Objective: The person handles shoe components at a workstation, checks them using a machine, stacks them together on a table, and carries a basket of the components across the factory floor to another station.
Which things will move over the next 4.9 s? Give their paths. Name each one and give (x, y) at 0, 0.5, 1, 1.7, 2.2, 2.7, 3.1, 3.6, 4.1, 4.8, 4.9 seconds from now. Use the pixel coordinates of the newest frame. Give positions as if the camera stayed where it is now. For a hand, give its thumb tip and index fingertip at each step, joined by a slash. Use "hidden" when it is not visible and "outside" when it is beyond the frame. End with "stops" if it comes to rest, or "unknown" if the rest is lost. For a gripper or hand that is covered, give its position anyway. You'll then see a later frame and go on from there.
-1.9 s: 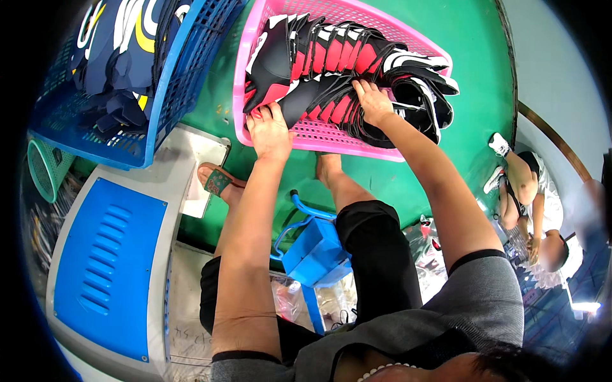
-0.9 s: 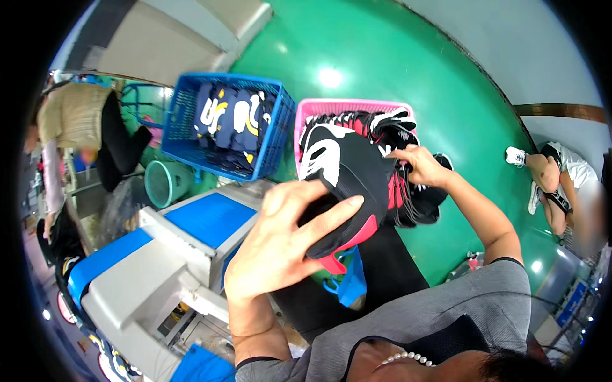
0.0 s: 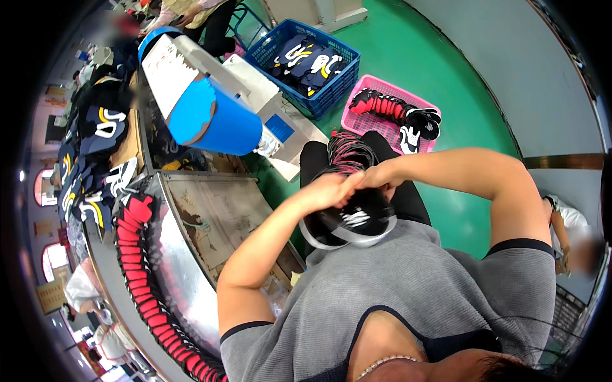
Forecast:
stack of black and red shoe uppers: (350, 186) (341, 186) (345, 179) (353, 173) stops
small bunch of black and red shoe uppers: hidden hidden (311, 192) (256, 206) (272, 185) (290, 180) (270, 211) (253, 185) (285, 179) (245, 193) (243, 192)
left hand: (359, 174)/(352, 195) (341, 209)/(343, 203) (324, 225)/(320, 204) (233, 218)/(240, 211) (255, 164)/(259, 161) (233, 159)/(240, 155) (277, 200)/(276, 194) (255, 171)/(249, 165) (250, 157)/(253, 152) (264, 170)/(253, 167) (262, 167)/(252, 165)
right hand: (353, 190)/(358, 195) (337, 174)/(344, 166) (323, 181)/(320, 155) (268, 162)/(264, 161) (273, 156)/(274, 157) (274, 131)/(274, 134) (279, 161)/(279, 161) (265, 164)/(272, 154) (268, 137)/(272, 142) (274, 151)/(276, 150) (274, 149)/(276, 150)

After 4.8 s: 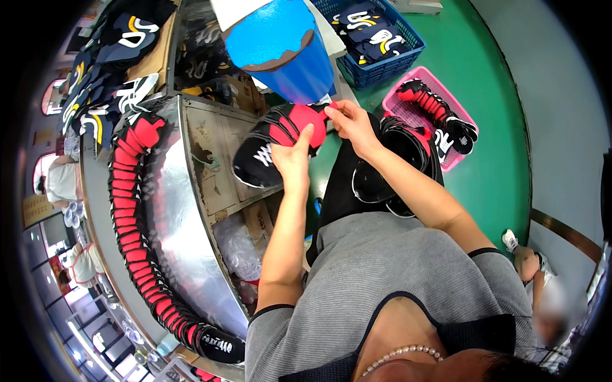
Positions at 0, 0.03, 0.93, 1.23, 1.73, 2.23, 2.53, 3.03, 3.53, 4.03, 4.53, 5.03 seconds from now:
stack of black and red shoe uppers: (400, 164) (400, 164) (400, 164) (392, 162) (398, 163) (408, 166) (408, 166) (408, 166) (404, 171) (416, 152) (357, 146) (398, 149)
small bunch of black and red shoe uppers: (279, 143) (277, 141) (232, 146) (153, 185) (141, 173) (148, 151) stops
black and red shoe upper: hidden hidden hidden hidden hidden (322, 149) (308, 129) (293, 119) (271, 150) (149, 230) (147, 183) (147, 183)
small bunch of black and red shoe uppers: hidden hidden hidden hidden hidden hidden hidden hidden hidden (422, 156) (353, 147) (323, 153)
left hand: (310, 125)/(297, 118) (309, 122)/(297, 116) (233, 139)/(229, 137) (155, 152)/(151, 156) (161, 146)/(148, 153) (354, 138)/(360, 139) (316, 128)/(321, 123) (288, 96)/(293, 96) (247, 141)/(259, 135) (138, 202)/(144, 201) (210, 187)/(219, 175) (324, 140)/(329, 139)
right hand: (326, 109)/(328, 109) (327, 108)/(328, 109) (363, 94)/(367, 96) (394, 144)/(402, 118) (420, 144)/(419, 132) (354, 136)/(349, 112) (342, 122)/(344, 124) (321, 103)/(319, 107) (404, 152)/(401, 123) (424, 135)/(428, 108) (375, 127)/(398, 100) (361, 123)/(363, 113)

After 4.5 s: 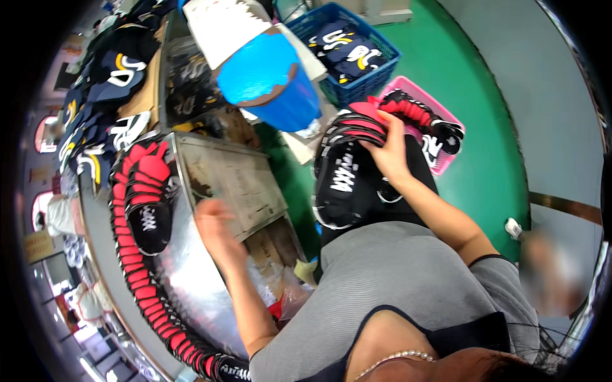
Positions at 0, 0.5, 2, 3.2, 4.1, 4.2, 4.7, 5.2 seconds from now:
stack of black and red shoe uppers: (349, 162) (388, 158) stops
small bunch of black and red shoe uppers: (346, 164) (322, 173) (310, 185) (254, 162) (148, 236) (149, 234) (151, 225) (151, 225)
black and red shoe upper: hidden hidden hidden (320, 169) (312, 173) (316, 174) (291, 158) (298, 153)
left hand: (214, 219)/(221, 207) (317, 162)/(322, 160) (299, 175)/(301, 172) (240, 158)/(243, 156) (137, 219)/(140, 230) (143, 225)/(144, 230) (302, 150)/(305, 148) (282, 134)/(287, 129)
right hand: (364, 142)/(381, 112) (351, 140)/(351, 130) (325, 128)/(319, 129) (331, 121)/(328, 122) (331, 157)/(331, 151) (330, 158)/(332, 155) (321, 139)/(319, 142) (331, 115)/(329, 117)

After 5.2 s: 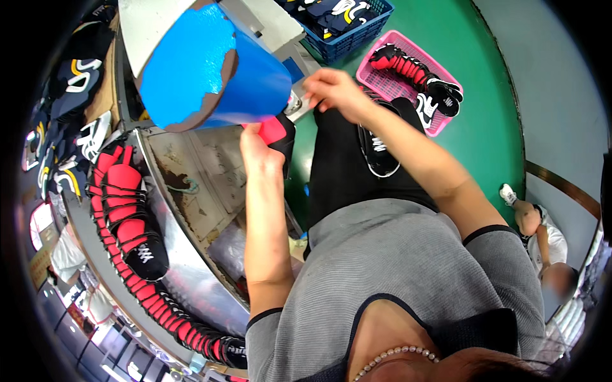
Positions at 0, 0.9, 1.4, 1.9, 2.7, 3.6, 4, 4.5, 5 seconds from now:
stack of black and red shoe uppers: (378, 141) (400, 153) (366, 159) (320, 173) (300, 162) (343, 140) (346, 152) (311, 149) (314, 139)
black and red shoe upper: (275, 134) (152, 272) (150, 267) stops
small bunch of black and red shoe uppers: hidden hidden hidden hidden (247, 135) (238, 196) (246, 170) (241, 141) (258, 137)
left hand: (256, 111)/(262, 103) (138, 251)/(143, 249) (326, 179)/(341, 154) (315, 136)/(321, 129) (262, 116)/(268, 108) (240, 172)/(255, 172) (265, 154)/(258, 145) (263, 120)/(256, 111) (242, 112)/(247, 108)
right hand: (312, 84)/(310, 86) (400, 114)/(380, 95) (363, 107)/(361, 79) (348, 111)/(345, 100) (290, 111)/(293, 113) (361, 78)/(351, 89) (325, 108)/(323, 102) (293, 110)/(295, 115) (281, 98)/(287, 103)

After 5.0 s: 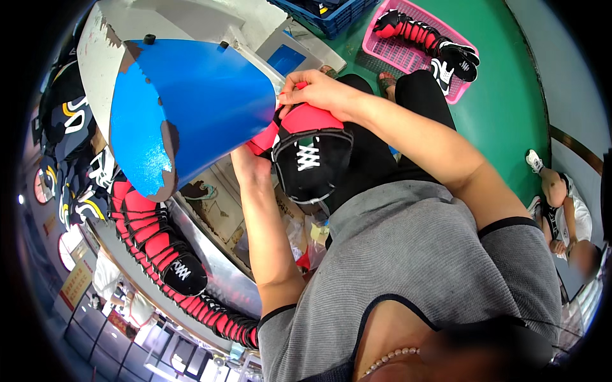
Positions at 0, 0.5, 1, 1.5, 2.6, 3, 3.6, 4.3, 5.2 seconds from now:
stack of black and red shoe uppers: (311, 148) (351, 142) hidden hidden hidden hidden hidden hidden hidden
small bunch of black and red shoe uppers: (263, 138) (274, 156) (211, 297) (186, 271) (194, 281) (194, 281) (194, 281) hidden hidden
black and red shoe upper: hidden (349, 149) (295, 214) (279, 194) (274, 130) (278, 130) (262, 171) (180, 263) hidden
left hand: (240, 118)/(246, 110) (243, 147)/(249, 134) (208, 282)/(199, 282) (175, 262)/(180, 259) (264, 124)/(261, 115) (250, 117)/(256, 106) (233, 171)/(239, 159) (172, 267)/(180, 261) (389, 66)/(388, 63)
right hand: (277, 96)/(285, 100) (351, 78)/(344, 79) (308, 147)/(303, 146) (305, 156)/(298, 146) (288, 103)/(287, 102) (275, 87)/(279, 95) (336, 93)/(333, 97) (403, 116)/(402, 117) (428, 71)/(427, 60)

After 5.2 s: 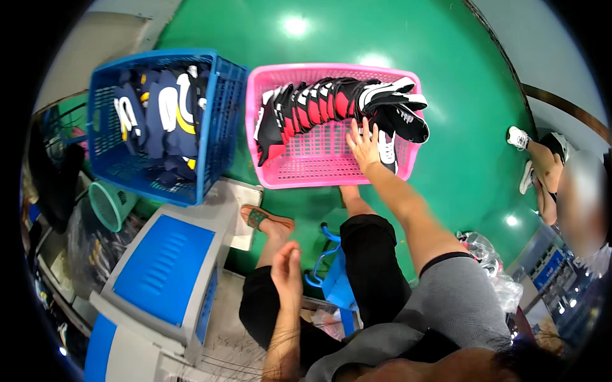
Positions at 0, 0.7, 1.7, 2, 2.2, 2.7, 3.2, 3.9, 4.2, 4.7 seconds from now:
stack of black and red shoe uppers: (335, 105) (331, 107) (320, 167) outside outside (399, 338) (399, 314) outside outside outside
left hand: (299, 257)/(297, 249) (289, 143)/(263, 121) (304, 247)/(240, 176) unknown
right hand: (358, 150)/(350, 134) (385, 100)/(378, 87) (402, 154)/(376, 136) (471, 259)/(463, 261) (468, 341)/(462, 361) (439, 355)/(428, 348) (413, 327)/(409, 304) outside unknown

